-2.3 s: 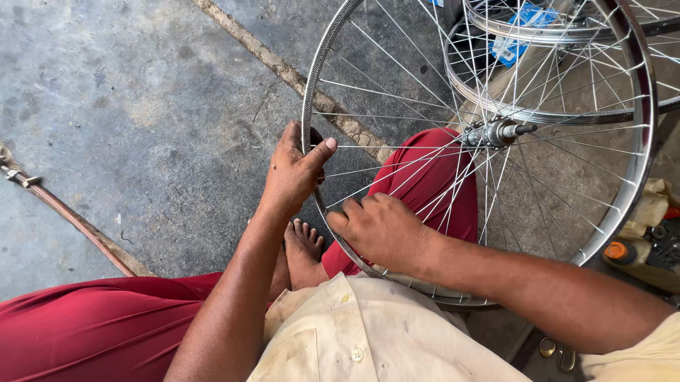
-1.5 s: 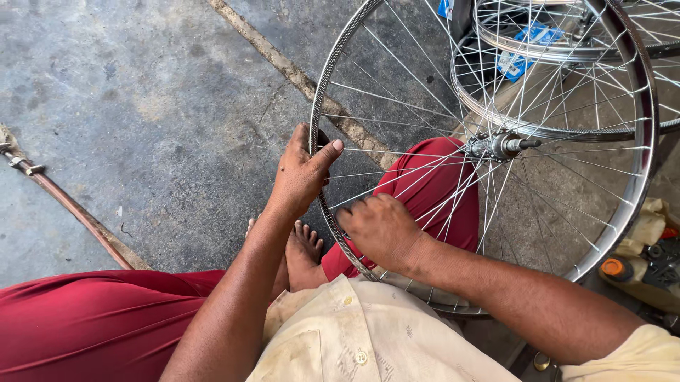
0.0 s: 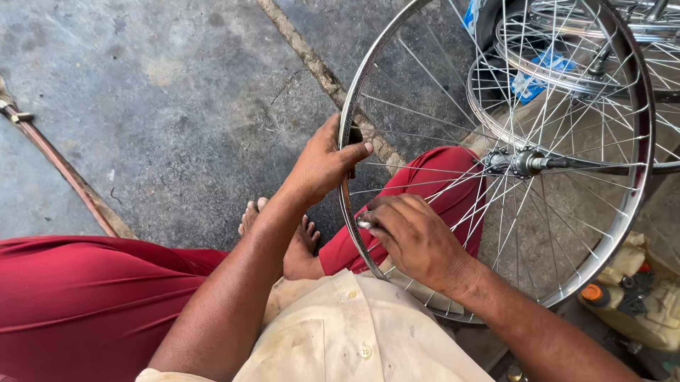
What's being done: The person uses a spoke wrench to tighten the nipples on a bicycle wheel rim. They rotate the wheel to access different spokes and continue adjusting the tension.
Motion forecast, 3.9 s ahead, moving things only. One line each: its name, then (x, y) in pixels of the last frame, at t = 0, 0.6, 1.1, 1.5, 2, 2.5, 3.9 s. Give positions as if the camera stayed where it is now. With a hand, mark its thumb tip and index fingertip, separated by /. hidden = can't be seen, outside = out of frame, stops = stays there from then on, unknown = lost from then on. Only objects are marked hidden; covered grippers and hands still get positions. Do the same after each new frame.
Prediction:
chrome spoked bicycle wheel: (499, 159) (500, 162) (500, 162) (502, 163) (501, 161) (504, 160) (515, 154)
left hand: (374, 143)/(359, 132) (374, 149)/(363, 132) (373, 151)/(361, 132) (370, 151)/(360, 132) (368, 152)/(358, 135) (367, 150)/(357, 133) (362, 143)/(345, 139)
right hand: (375, 231)/(371, 214) (380, 233)/(382, 210) (374, 236)/(384, 214) (376, 240)/(370, 209) (380, 239)/(370, 218) (372, 231)/(367, 207) (394, 268)/(393, 249)

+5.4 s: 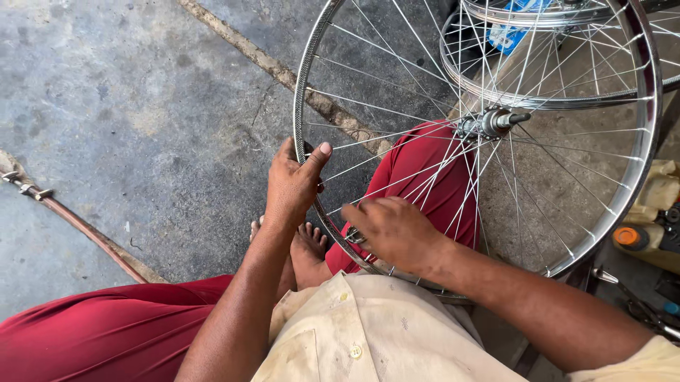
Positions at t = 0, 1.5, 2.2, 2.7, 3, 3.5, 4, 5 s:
round metal spoke wrench: (355, 236) hidden (356, 234) (355, 235) (354, 235) (353, 234) (353, 232) (350, 220)
left hand: (327, 145)/(313, 153) (332, 141)/(315, 150) (330, 142)/(316, 146) (331, 141)/(316, 148) (332, 140)/(315, 147) (331, 141)/(314, 149) (332, 142)/(315, 148) (331, 141)/(317, 133)
right hand: (361, 239)/(352, 219) (358, 234)/(355, 224) (364, 243)/(348, 214) (365, 243)/(351, 222) (371, 235)/(355, 216) (366, 237)/(354, 217) (368, 231)/(359, 221) (353, 231)/(350, 202)

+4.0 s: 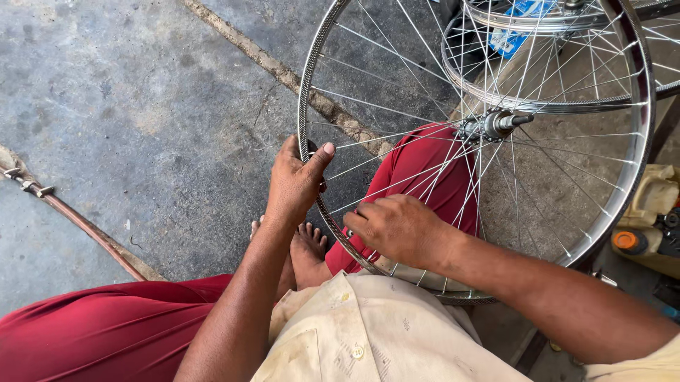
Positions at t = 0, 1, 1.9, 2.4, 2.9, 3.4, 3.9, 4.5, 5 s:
round metal spoke wrench: (352, 232) (349, 221) (346, 219) (349, 226) (349, 227) (346, 224) (349, 225) (354, 240) (356, 201)
left hand: (332, 145)/(315, 150) (331, 144)/(318, 136) (329, 150)/(318, 137) (328, 153)/(317, 139) (329, 155)/(318, 140) (330, 155)/(318, 143) stops
right hand: (366, 232)/(357, 222) (352, 232)/(349, 204) (349, 236)/(348, 199) (355, 236)/(350, 208) (359, 244)/(348, 210) (361, 238)/(350, 221) (357, 241)/(345, 212) (369, 249)/(357, 235) (360, 221)/(356, 208)

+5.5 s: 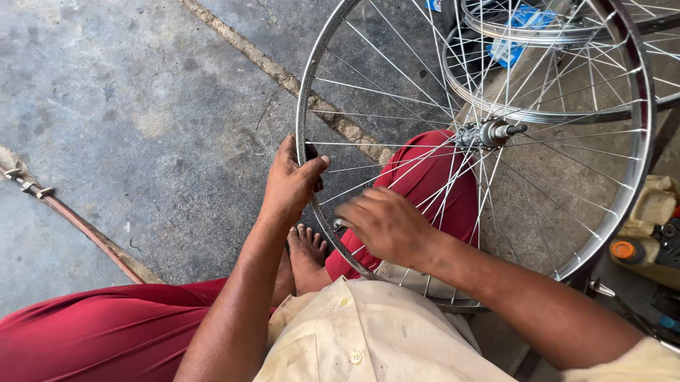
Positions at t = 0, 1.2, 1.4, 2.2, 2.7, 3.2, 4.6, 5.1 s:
chrome spoked bicycle wheel: (476, 136) (476, 134) (476, 134) (478, 136) (473, 138) (472, 138) outside (356, 50)
round metal spoke wrench: (340, 224) (343, 223) (345, 227) (356, 241) (363, 250) hidden outside outside
left hand: (328, 158)/(312, 149) (326, 158)/(311, 149) (326, 157)/(312, 150) (329, 160)/(316, 151) (328, 158)/(315, 147) (327, 160)/(314, 149) (243, 75)/(220, 22) (369, 19)/(353, 4)
right hand: (345, 227)/(341, 217) (352, 231)/(335, 205) (346, 226)/(343, 219) (390, 243)/(378, 230) (359, 238)/(365, 238) (355, 259)/(355, 250) outside (406, 60)/(407, 53)

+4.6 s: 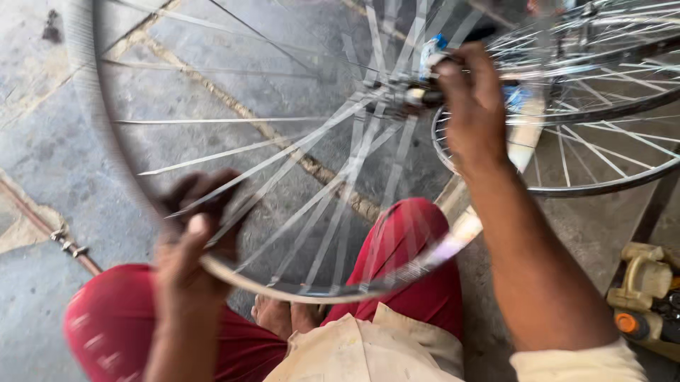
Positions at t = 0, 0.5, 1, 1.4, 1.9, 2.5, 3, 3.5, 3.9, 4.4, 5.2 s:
chrome spoked bicycle wheel: (345, 98) (320, 162) (316, 161) (296, 157) (287, 145) (280, 142) (278, 131) (277, 130) (292, 122) (294, 141) (303, 120)
round metal spoke wrench: (438, 62) (400, 128) (374, 174) (301, 149) (277, 150) (267, 147) (273, 150) (278, 152) (286, 142) (295, 131) hidden
left hand: (205, 224)/(199, 180) (307, 167)/(301, 150) (304, 205)/(276, 158) (278, 207)/(267, 150) (258, 196)/(242, 142) (253, 192)/(236, 139) (248, 193)/(236, 128) (249, 192)/(236, 129) (274, 189)/(265, 116) (275, 193)/(259, 148) (273, 188)/(270, 138)
right hand: (444, 69)/(442, 67) (373, 158)/(375, 150) (381, 171)/(379, 167) (296, 168)/(302, 149) (285, 154)/(281, 141) (258, 154)/(263, 144) (248, 146)/(242, 125) (262, 155)/(265, 140) (285, 131)/(281, 117) (294, 139)/(297, 122) (304, 144)/(294, 134)

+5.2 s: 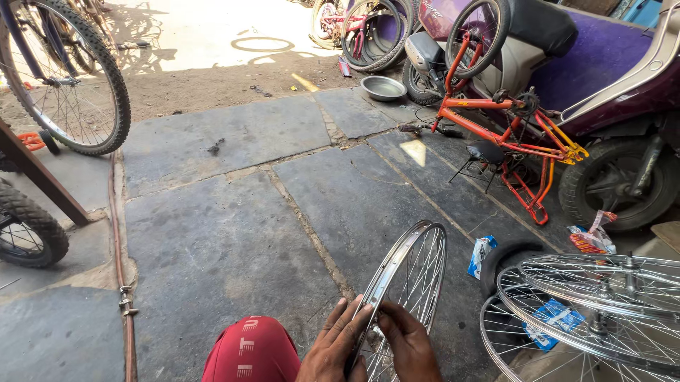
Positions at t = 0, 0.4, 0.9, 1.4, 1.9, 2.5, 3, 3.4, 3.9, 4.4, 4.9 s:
left hand: (350, 356)/(369, 307) (357, 350)/(374, 298) (347, 344)/(368, 292) (343, 343)/(367, 292) (359, 342)/(366, 296) (367, 349)/(370, 313) (348, 366)/(371, 306) (339, 369)/(367, 305) (342, 370)/(369, 303) (351, 380)/(358, 321) (340, 375)/(367, 326)
right hand: (384, 318)/(377, 304) (385, 317)/(383, 293) (370, 318)/(375, 300) (364, 309)/(357, 286) (366, 308)/(377, 303) (378, 311)/(367, 311) (372, 315)/(386, 310) (369, 320)/(373, 310) (374, 331)/(365, 316) (375, 321)/(378, 313) (374, 331)/(362, 322)

